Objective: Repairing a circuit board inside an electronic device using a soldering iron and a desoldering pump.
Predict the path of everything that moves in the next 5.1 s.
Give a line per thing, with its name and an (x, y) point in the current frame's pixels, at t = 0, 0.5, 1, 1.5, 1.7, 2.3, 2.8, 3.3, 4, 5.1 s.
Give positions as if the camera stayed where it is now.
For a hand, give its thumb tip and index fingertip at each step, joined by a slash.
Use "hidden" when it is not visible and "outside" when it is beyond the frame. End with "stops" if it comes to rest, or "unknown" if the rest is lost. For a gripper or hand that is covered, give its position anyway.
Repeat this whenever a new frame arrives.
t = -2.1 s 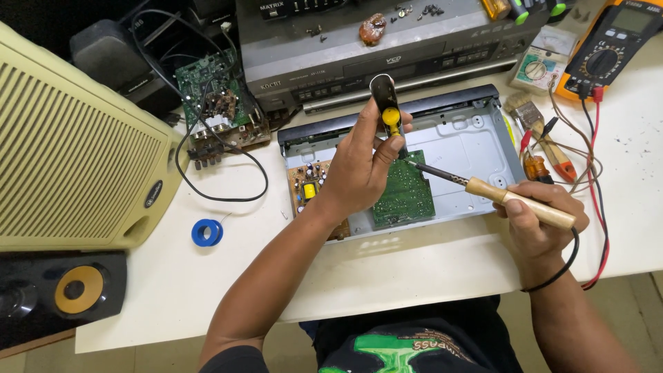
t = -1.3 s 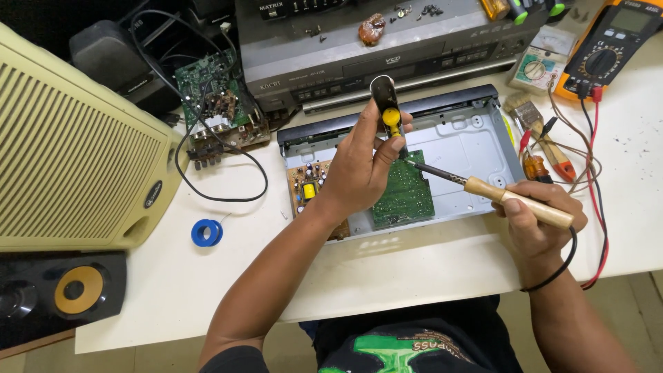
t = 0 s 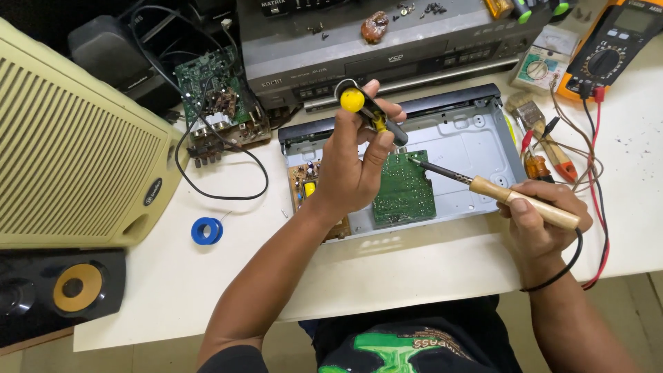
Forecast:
black and yellow desoldering pump: (374, 115) (381, 120) (379, 115) (358, 106) (359, 103) (375, 113) (382, 115) (388, 115) (396, 118) (372, 109)
left hand: (387, 135)/(374, 88) (393, 140)/(382, 94) (398, 135)/(352, 80) (373, 122)/(354, 90) (376, 123)/(337, 69) (391, 129)/(336, 79) (389, 132)/(347, 81) (396, 134)/(391, 98) (403, 135)/(400, 98) (381, 127)/(378, 91)

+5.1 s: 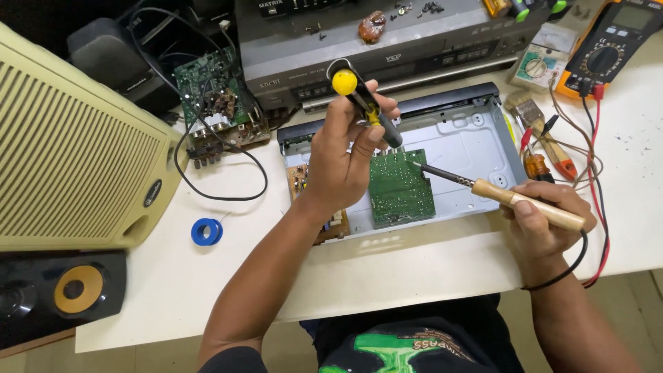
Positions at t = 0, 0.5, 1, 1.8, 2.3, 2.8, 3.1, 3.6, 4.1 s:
black and yellow desoldering pump: (368, 109) (339, 103) (332, 102) (234, 137) (262, 222) (273, 205) stops
blue solder wire spool: (206, 232) (206, 232) (206, 232) (206, 232) (206, 232) (206, 232) (209, 233) (221, 221) (355, 204)
left hand: (377, 127)/(374, 90) (354, 125)/(345, 81) (347, 123)/(338, 80) (246, 148)/(207, 108) (278, 219)/(250, 190) (223, 203)/(205, 194) (229, 243)/(203, 218) (228, 226)/(212, 206) (347, 178)/(359, 184)

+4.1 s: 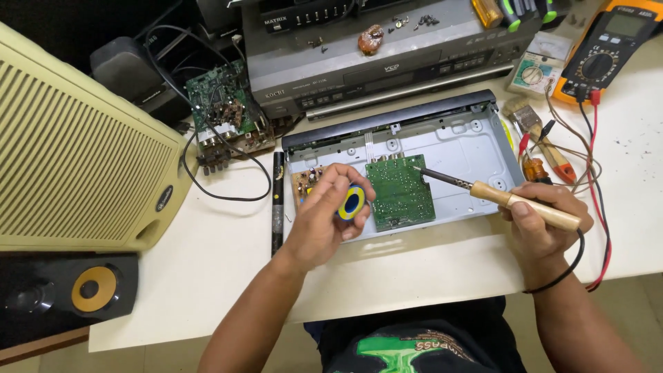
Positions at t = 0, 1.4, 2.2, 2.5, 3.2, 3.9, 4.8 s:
blue solder wire spool: (351, 202) hidden (378, 169) (377, 172) (369, 150) (376, 150) (378, 150)
left hand: (346, 180)/(358, 186) (383, 162)/(383, 162) (381, 166)/(382, 167) (384, 170)/(379, 168) (386, 157)/(381, 159) (381, 158)/(385, 158) (377, 155)/(386, 155)

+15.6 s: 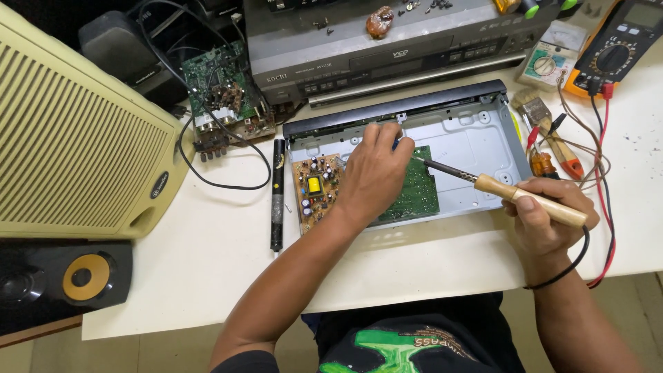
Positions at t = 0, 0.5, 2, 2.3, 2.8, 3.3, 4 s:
wooden-handled soldering iron: (499, 189) (505, 189) (521, 193) (524, 191) (541, 210) (549, 221) (496, 210)
blue solder wire spool: (395, 143) (372, 141) (209, 226) stops
green circuit board with metal jacks: (406, 184) (406, 184) (406, 184) (406, 184) (408, 175) (404, 169) (402, 171)
left hand: (393, 147)/(399, 148) (385, 143)/(389, 143) (382, 194)/(368, 166) (402, 199)/(370, 138) (393, 190)/(375, 137) (392, 188)/(358, 134) (393, 193)/(356, 148)
right hand: (525, 194)/(522, 190) (529, 196)/(529, 191) (549, 201)/(545, 193) (554, 199)/(548, 189) (590, 224)/(577, 210) (607, 239)/(588, 221) (537, 233)/(529, 212)

